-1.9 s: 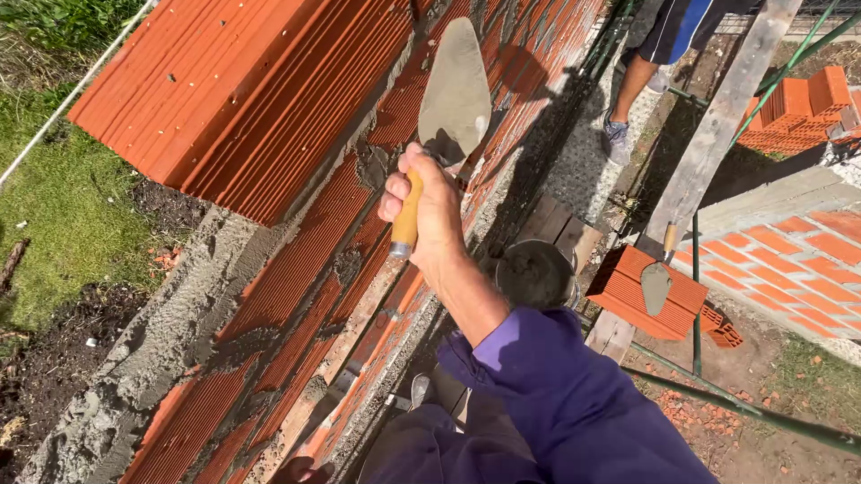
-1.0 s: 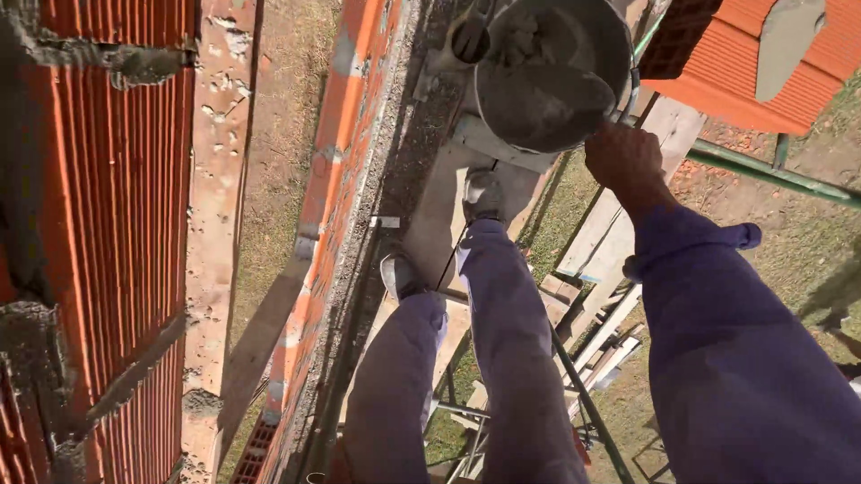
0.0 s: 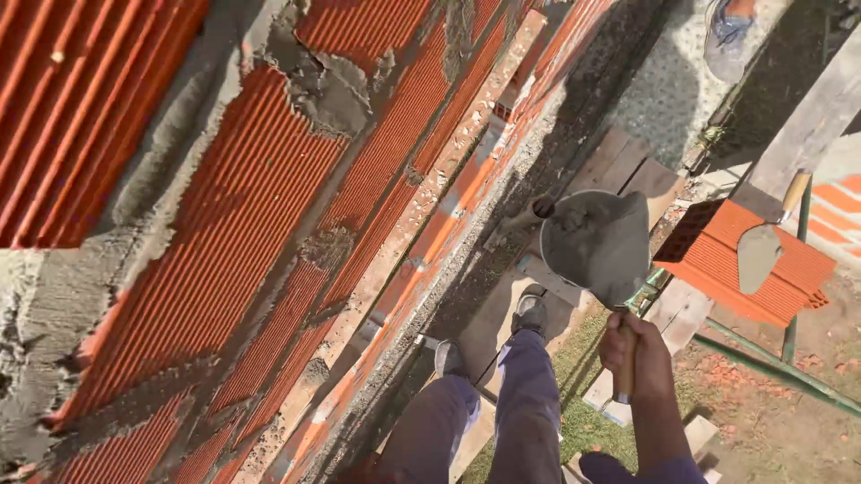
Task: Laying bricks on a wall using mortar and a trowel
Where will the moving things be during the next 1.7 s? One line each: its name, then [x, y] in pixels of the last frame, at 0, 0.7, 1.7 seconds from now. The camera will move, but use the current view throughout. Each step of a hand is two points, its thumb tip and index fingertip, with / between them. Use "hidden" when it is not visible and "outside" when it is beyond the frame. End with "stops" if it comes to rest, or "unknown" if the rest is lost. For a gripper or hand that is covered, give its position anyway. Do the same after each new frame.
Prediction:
steel trowel with yellow wooden handle: [618, 269] [651, 378] [692, 383]
left hand: outside/[393, 473] [368, 429]/[316, 378] [352, 412]/[265, 349]
right hand: [629, 312]/[611, 321] [664, 463]/[634, 449] [700, 483]/[671, 479]

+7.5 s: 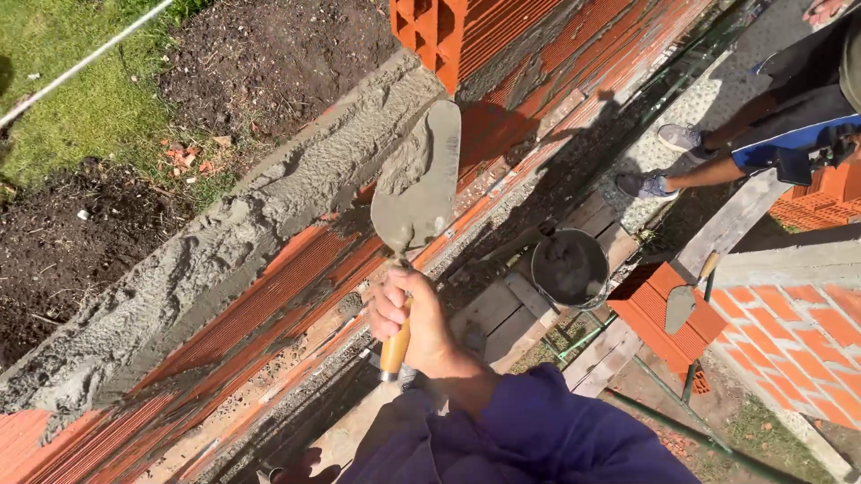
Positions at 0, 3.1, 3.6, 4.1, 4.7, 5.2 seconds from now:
steel trowel with yellow wooden handle: [412, 208] hidden [588, 467] outside [508, 446] [505, 410]
black mortar bucket: [569, 266] [598, 294] [543, 328] [528, 329] [532, 326] [501, 341]
left hand: [338, 464]/[317, 449] [564, 323]/[545, 325] [509, 345]/[491, 354] [507, 379]/[491, 380] [518, 366]/[501, 370] [464, 332]/[456, 344]

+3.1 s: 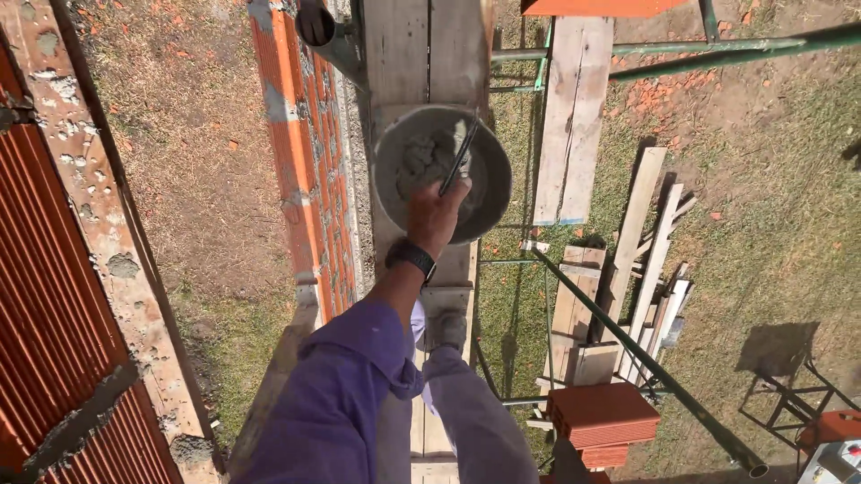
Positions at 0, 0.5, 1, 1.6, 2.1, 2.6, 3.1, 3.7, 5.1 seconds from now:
steel trowel with yellow wooden handle: hidden [638, 371] [575, 436] [529, 347] [498, 309] [451, 242] [444, 285] [419, 285] [438, 330]
black mortar bucket: [441, 172] [432, 259] [426, 246] [423, 249] [407, 293] [411, 273] [434, 275] [432, 269] [432, 247]
left hand: [466, 180]/[446, 209] [434, 255]/[429, 272] [471, 280]/[457, 293] [465, 269]/[453, 287] [374, 286]/[383, 297] [372, 265]/[372, 264] [404, 265]/[401, 250] [390, 259]/[385, 259] [403, 264]/[380, 236]

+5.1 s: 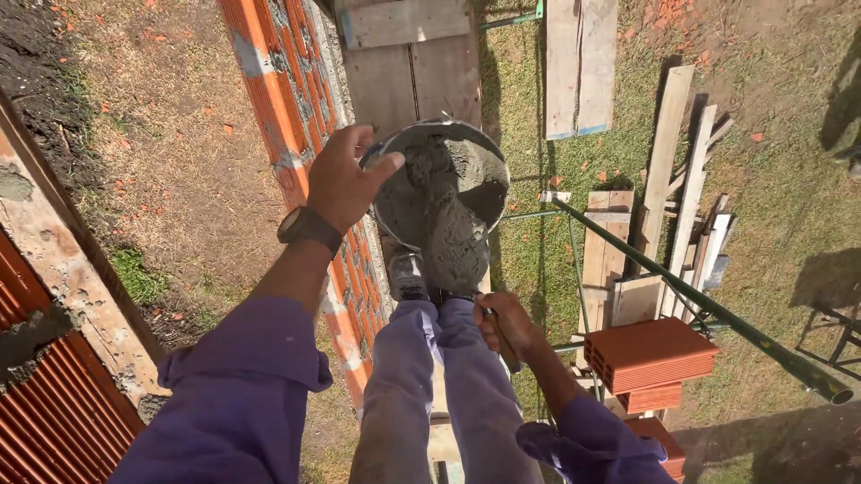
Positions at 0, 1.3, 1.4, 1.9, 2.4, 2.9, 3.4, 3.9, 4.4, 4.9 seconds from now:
steel trowel with yellow wooden handle: [457, 255] [482, 275] [490, 285] [530, 278] [515, 220] [460, 238] [524, 241] [514, 246] [479, 235] [568, 298]
ribbed hollow orange brick: hidden [527, 140] [548, 163] [472, 299] [381, 287] [400, 283] [395, 245] [376, 242] [352, 311] hidden
left hand: [398, 157]/[366, 129] [642, 181]/[732, 58] [625, 287]/[771, 68] [492, 388]/[447, 221] [414, 331]/[369, 238] [409, 344]/[347, 237] [402, 301]/[337, 214] [389, 295]/[326, 217] [373, 381]/[296, 291] unknown
right hand: [481, 297]/[476, 320] [501, 325]/[496, 350] [510, 327]/[504, 352] [543, 312]/[543, 334] [542, 273]/[543, 291] [504, 290]/[514, 291] [552, 283]/[535, 307] [550, 268]/[561, 301] [515, 260]/[532, 282] [496, 389]/[417, 358]

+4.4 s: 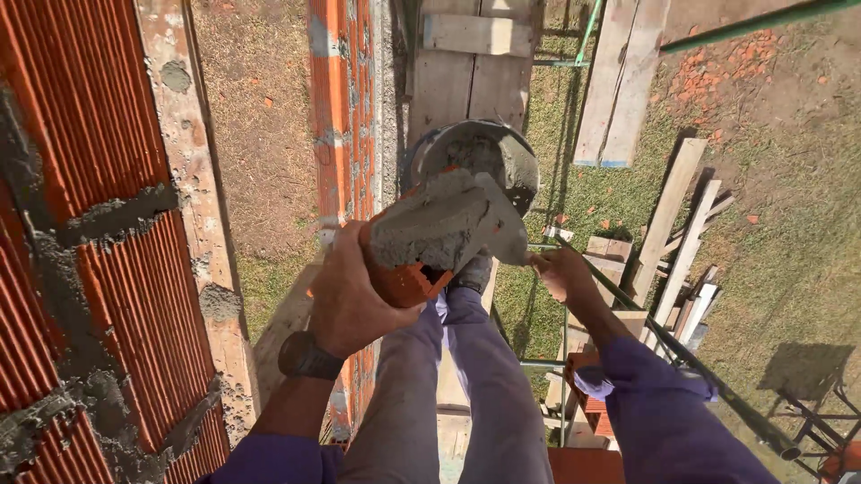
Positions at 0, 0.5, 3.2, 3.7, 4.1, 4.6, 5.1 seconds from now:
steel trowel with yellow wooden handle: [503, 231] [601, 236] hidden hidden hidden hidden hidden
ribbed hollow orange brick: [414, 249] outside hidden hidden hidden hidden hidden
left hand: [421, 304]/[375, 224] outside/[171, 436] unknown
right hand: [530, 258]/[540, 280] [537, 297]/[474, 277] unknown

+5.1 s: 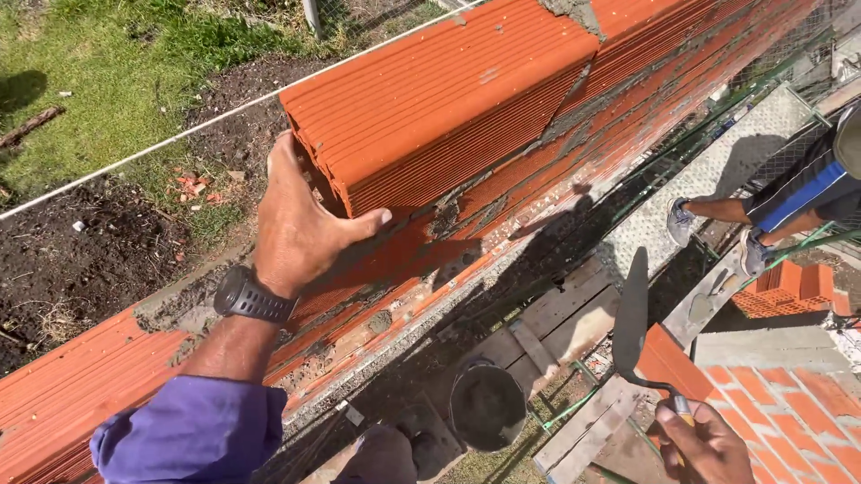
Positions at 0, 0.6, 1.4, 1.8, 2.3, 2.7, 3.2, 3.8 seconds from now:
steel trowel with yellow wooden handle: [631, 336] outside [561, 133] [693, 140] [581, 170] [475, 101] [418, 134] [598, 221]
ribbed hollow orange brick: [437, 108] [434, 100] [434, 108] [431, 124] [415, 134] [432, 123] [442, 116] [415, 139]
left hand: [385, 215]/[301, 127] [394, 215]/[291, 121] [384, 220]/[312, 141] [387, 218]/[311, 137] [388, 218]/[309, 135] [389, 217]/[315, 134] stops
right hand: [665, 407]/[660, 403] outside [653, 148]/[700, 170] [660, 42]/[621, 74] [554, 109]/[543, 136] [520, 123]/[511, 153] [486, 144]/[474, 177] [593, 277]/[576, 296]

